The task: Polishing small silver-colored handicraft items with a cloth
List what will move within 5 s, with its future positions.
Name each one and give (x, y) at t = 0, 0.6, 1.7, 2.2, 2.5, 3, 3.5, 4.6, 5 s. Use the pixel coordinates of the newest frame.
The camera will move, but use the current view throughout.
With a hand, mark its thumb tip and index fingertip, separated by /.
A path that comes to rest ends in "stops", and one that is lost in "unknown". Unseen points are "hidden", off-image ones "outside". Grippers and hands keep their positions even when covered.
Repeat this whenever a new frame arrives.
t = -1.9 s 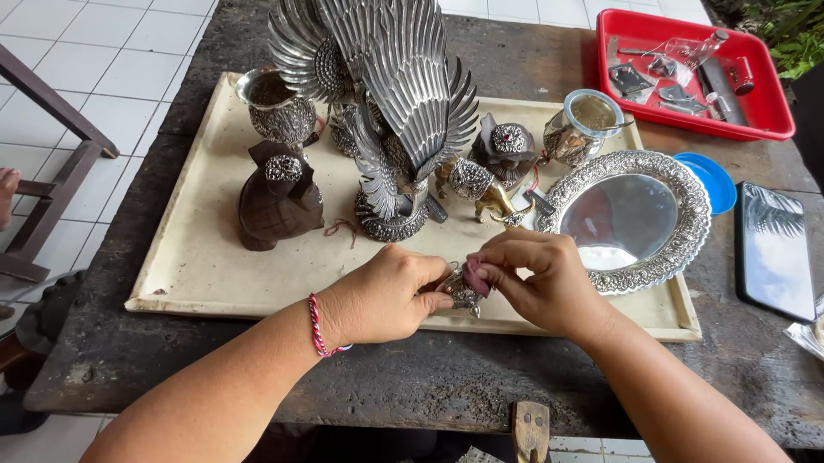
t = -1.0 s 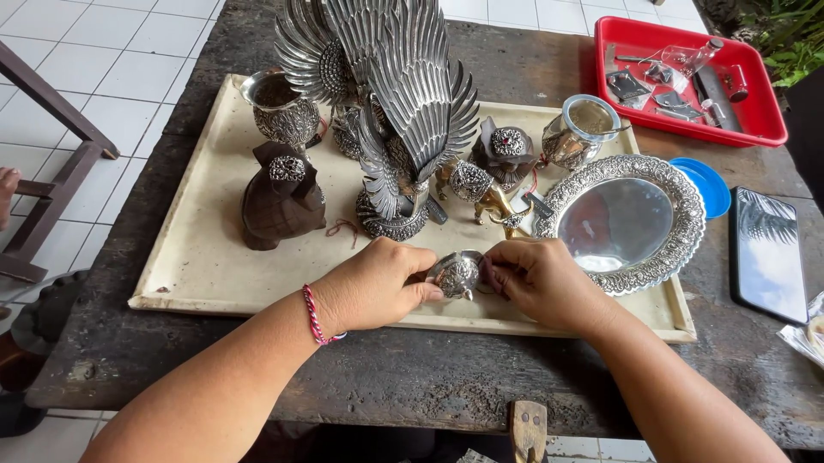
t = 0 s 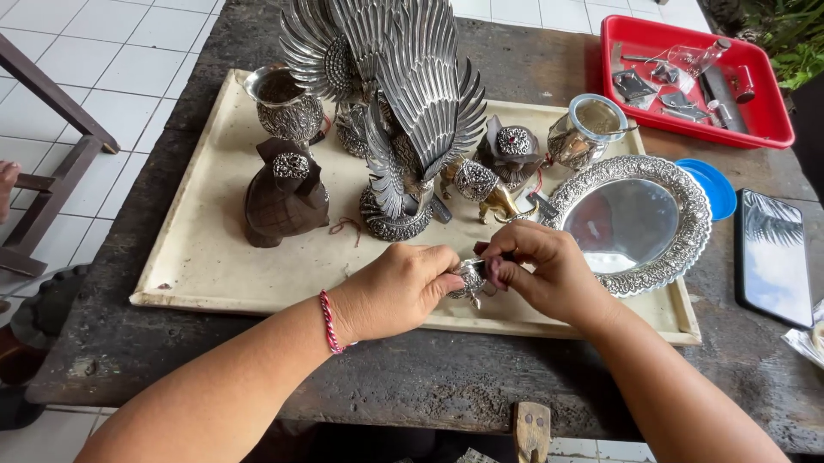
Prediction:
maroon polishing cloth: (494, 269) (471, 290) (500, 289) (490, 289) (477, 280) (488, 273) (487, 268) (502, 264) (492, 276)
left hand: (459, 278)/(452, 279) (459, 271)/(451, 281) (459, 277)/(449, 288) (453, 264)/(447, 275) (451, 263)/(448, 275) (453, 264)/(450, 274) (455, 272)/(451, 282) (450, 265)/(440, 273) (443, 260)/(440, 269)
right hand: (480, 265)/(485, 266) (459, 296)/(466, 259) (482, 290)/(479, 277) (477, 290)/(470, 272) (454, 290)/(451, 262) (473, 274)/(466, 265) (477, 257)/(469, 260) (503, 259)/(499, 266) (495, 278)/(490, 276)

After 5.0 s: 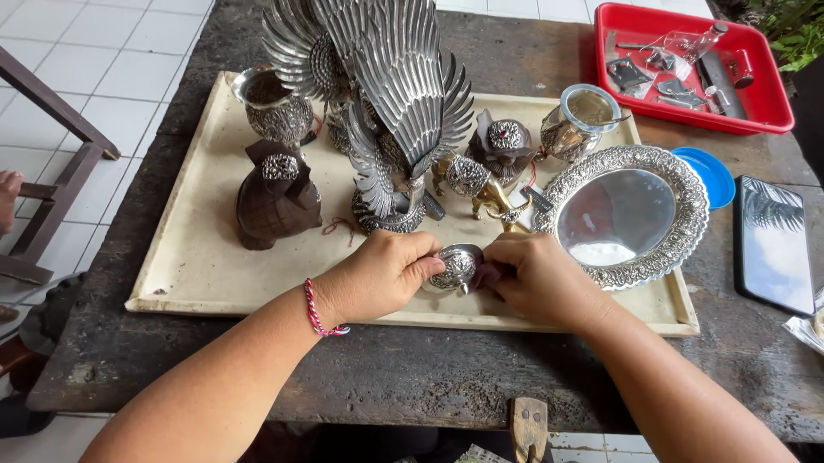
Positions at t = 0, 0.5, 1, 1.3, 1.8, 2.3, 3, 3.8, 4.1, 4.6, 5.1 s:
small ornate silver lid: (456, 268) (464, 278) (457, 278) (454, 286) (462, 287) (453, 272) (464, 275) (457, 295) (454, 294) (464, 289) (462, 290)
maroon polishing cloth: (487, 274) (500, 263) (476, 264) (471, 281) (483, 276) (465, 295) (490, 284) (475, 295) (472, 298) (476, 276) (468, 277)
left hand: (437, 259)/(434, 268) (454, 271)/(464, 276) (440, 287)/(465, 252) (450, 297)/(457, 299) (451, 297)/(475, 265) (452, 280)/(475, 256) (449, 280)/(469, 256) (447, 292)/(483, 256) (452, 299)/(486, 258) (449, 292)/(434, 298) (447, 288)/(430, 296)
right hand: (490, 275)/(484, 273) (493, 256)/(486, 263) (496, 270)/(476, 259) (452, 279)/(458, 268) (483, 261)/(482, 261) (457, 286)/(455, 287) (486, 264)/(489, 260) (468, 291)/(464, 281) (466, 292)/(461, 294) (474, 261)/(469, 253) (470, 270)/(465, 259)

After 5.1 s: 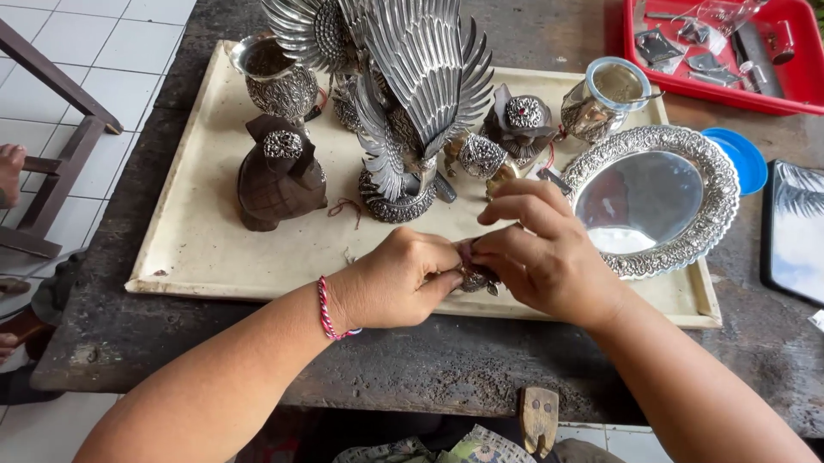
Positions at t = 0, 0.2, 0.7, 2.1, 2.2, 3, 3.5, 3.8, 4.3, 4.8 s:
small ornate silver lid: (474, 277) (474, 261) (457, 265) (473, 261) (471, 262) (468, 247) (464, 248) (466, 253) (467, 260) (472, 259)
maroon polishing cloth: (482, 265) (514, 260) (470, 259) (505, 270) (496, 273) (470, 275) (464, 278) (488, 277) (496, 275) (498, 285)
left hand: (457, 275)/(439, 283) (454, 270)/(475, 232) (458, 273)/(490, 248) (454, 269)/(477, 231) (453, 268)/(482, 234) (461, 266)/(469, 262) (457, 262)/(447, 279) (455, 260)/(467, 258) (451, 264)/(476, 243) (450, 266)/(465, 229)
right hand: (484, 257)/(478, 245) (508, 241)/(515, 235) (461, 277)/(460, 265) (500, 255)/(502, 253) (495, 259)/(490, 259) (482, 255)/(483, 257) (477, 269)/(478, 264) (493, 275)/(505, 262) (498, 265)/(502, 249) (498, 268)/(498, 263)

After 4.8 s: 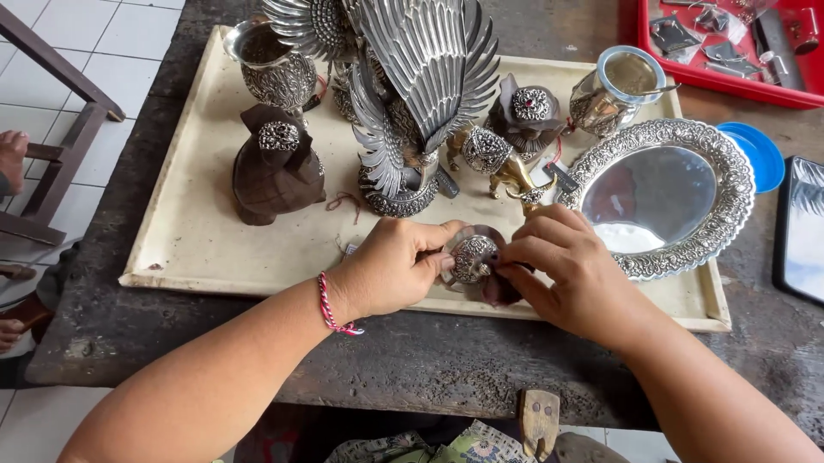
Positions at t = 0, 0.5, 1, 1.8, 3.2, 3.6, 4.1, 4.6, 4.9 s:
small ornate silver lid: (474, 256) (482, 267) (486, 267) (487, 268) (471, 243) (477, 252) (477, 256) (484, 255) (479, 261)
maroon polishing cloth: (500, 284) (508, 270) (517, 264) (522, 264) (529, 270) (530, 245) (502, 252) (487, 278) (506, 258)
left hand: (450, 263)/(467, 225) (467, 273)/(489, 238) (463, 275)/(488, 239) (464, 276)/(485, 243) (453, 259)/(456, 242) (462, 262)/(469, 247) (465, 260)/(469, 246) (469, 265)/(476, 256) (466, 268)/(469, 257)
right hand: (499, 266)/(500, 261) (502, 292)/(500, 278) (512, 258)/(513, 251) (529, 242)/(524, 248) (529, 290)/(508, 264) (537, 246)/(521, 236) (513, 249)/(501, 248) (496, 269)/(481, 266) (511, 258)/(508, 251)

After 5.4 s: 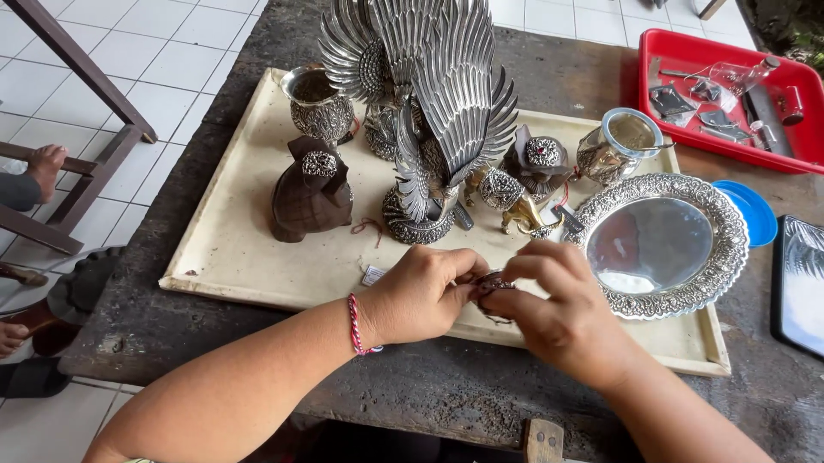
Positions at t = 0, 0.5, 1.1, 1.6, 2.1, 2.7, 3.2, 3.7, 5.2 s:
maroon polishing cloth: (497, 306) (498, 302) (506, 288) (494, 303) (512, 280) (506, 295) (499, 302) (521, 281) (492, 300)
left hand: (478, 287)/(487, 284) (484, 293)/(486, 281) (480, 293)/(481, 280) (478, 291)/(482, 286) (477, 290)/(478, 279) (483, 298)/(483, 283) (473, 292)/(476, 280) stops
right hand: (494, 301)/(485, 296) (508, 291)/(496, 287) (508, 287)/(508, 281) (494, 305)/(485, 292) (510, 283)/(511, 273) (505, 294)/(505, 284) (496, 295)/(497, 284) (519, 274)/(522, 270) (485, 301)/(484, 290)

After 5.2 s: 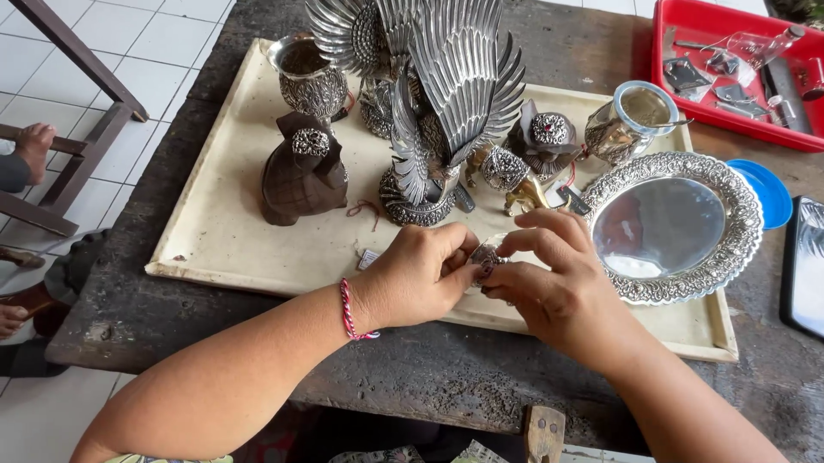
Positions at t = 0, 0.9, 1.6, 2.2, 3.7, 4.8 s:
small ornate silver lid: (485, 258) (487, 255) (495, 265) (487, 275) (496, 265) (502, 266)
maroon polishing cloth: (494, 286) (503, 267) (521, 260) (501, 275) (527, 262) (528, 254)
left hand: (477, 269)/(471, 263) (484, 266)/(471, 260) (479, 269)/(483, 261) (484, 279)/(488, 272) (479, 276)/(482, 266) (484, 262)/(501, 250)
right hand: (487, 286)/(486, 274) (502, 265)/(512, 261) (516, 258)/(523, 255) (497, 269)/(505, 266) (520, 253)/(529, 248) (519, 247)/(531, 244)

